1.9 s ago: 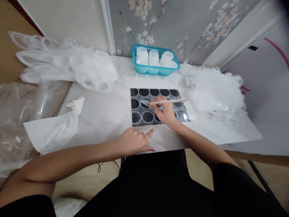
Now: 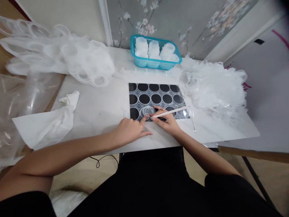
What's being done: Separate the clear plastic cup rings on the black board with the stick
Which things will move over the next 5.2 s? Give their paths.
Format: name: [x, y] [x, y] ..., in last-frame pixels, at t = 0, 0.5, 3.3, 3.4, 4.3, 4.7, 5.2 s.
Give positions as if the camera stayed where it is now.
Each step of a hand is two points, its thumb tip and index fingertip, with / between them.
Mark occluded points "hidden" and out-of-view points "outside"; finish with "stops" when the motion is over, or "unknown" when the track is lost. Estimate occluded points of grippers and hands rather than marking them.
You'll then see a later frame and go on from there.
white stick tool: [169, 112] [168, 114] [251, 75] [246, 78] [147, 92] [147, 93] [190, 59]
right hand: [153, 119]/[151, 119] [151, 118]/[150, 119] [227, 73]/[221, 75] [220, 74]/[211, 77] [135, 101]/[134, 103] [136, 102]/[134, 103] [168, 60]/[162, 62]

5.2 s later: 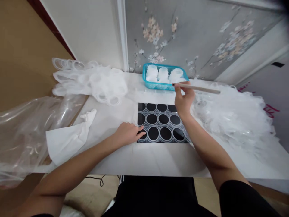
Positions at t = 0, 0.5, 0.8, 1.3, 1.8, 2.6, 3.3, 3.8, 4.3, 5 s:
white stick tool: [197, 88] [169, 119] [169, 118] [177, 100] [195, 105] [184, 114] [180, 116] [180, 116] [215, 93] [195, 117]
left hand: [144, 133]/[142, 127] [150, 133]/[148, 127] [150, 133]/[149, 125] [149, 133]/[148, 126] [151, 127]/[145, 129] [152, 121]/[150, 123] [152, 111]/[148, 114] [156, 129]/[160, 125] [156, 130]/[159, 125] [176, 138]/[173, 127]
right hand: [175, 88]/[170, 89] [156, 122]/[155, 125] [156, 122]/[154, 124] [168, 105]/[165, 105] [177, 108]/[177, 109] [170, 120]/[167, 121] [167, 123]/[166, 125] [168, 120]/[165, 121] [193, 99]/[186, 100] [180, 121]/[178, 122]

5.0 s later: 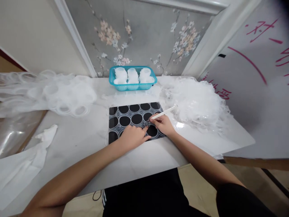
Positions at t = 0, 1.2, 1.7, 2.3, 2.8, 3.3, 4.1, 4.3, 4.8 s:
white stick tool: [163, 113] [176, 112] [173, 118] [180, 123] [181, 130] [181, 131] [174, 79] [159, 74] [167, 81]
thin clear plastic ring strands: hidden hidden hidden [166, 128] [165, 132] [164, 132] [152, 104] [137, 101] [130, 108]
left hand: [149, 137]/[147, 127] [160, 134]/[157, 124] [158, 135]/[157, 127] [155, 138]/[158, 135] [153, 140]/[159, 135] [155, 140]/[159, 136] [143, 109]/[138, 112] [129, 104]/[125, 91] [130, 109]/[126, 107]
right hand: [150, 120]/[150, 121] [162, 117]/[162, 120] [161, 121]/[159, 122] [170, 125]/[172, 133] [166, 133]/[164, 135] [166, 133]/[164, 136] [149, 95]/[150, 100] [135, 92]/[134, 91] [136, 103]/[133, 103]

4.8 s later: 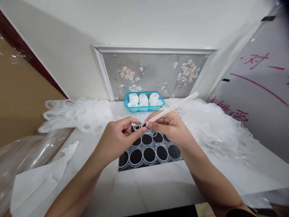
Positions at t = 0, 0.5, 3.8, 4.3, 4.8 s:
white stick tool: [172, 108] [160, 112] hidden hidden [213, 149]
left hand: [143, 129]/[139, 127] [134, 133]/[128, 139] unknown
right hand: [147, 125]/[146, 124] [153, 121]/[154, 121] unknown

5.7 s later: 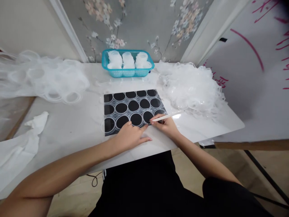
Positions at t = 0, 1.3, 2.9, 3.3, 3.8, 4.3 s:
white stick tool: [166, 116] [163, 127] [163, 97] [159, 88] [155, 87] [148, 101]
clear plastic sheet of rings: [133, 105] [133, 106] [133, 109] [133, 108] [133, 100] [132, 98]
left hand: [152, 139]/[147, 124] [150, 134]/[147, 126] unknown
right hand: [151, 121]/[151, 121] [152, 125]/[148, 126] [154, 101]/[154, 104] [149, 96]/[147, 97] [149, 90]/[147, 92] [137, 105]/[136, 106]

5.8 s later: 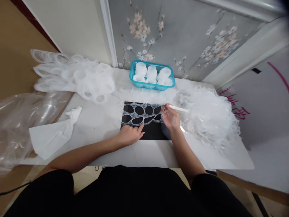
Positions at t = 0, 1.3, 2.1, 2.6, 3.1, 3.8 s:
white stick tool: [177, 108] [163, 112] [150, 117] [171, 91] [166, 100] [144, 113]
left hand: [143, 133]/[143, 124] [132, 115]/[133, 112] [132, 129]/[136, 124] [132, 130]/[135, 124] [132, 131]/[135, 125] [130, 128]/[129, 120]
right hand: [166, 106]/[168, 105] [156, 114]/[155, 113] [138, 122]/[135, 122] [152, 93]/[150, 93] [149, 96]/[146, 96] [132, 117]/[130, 118]

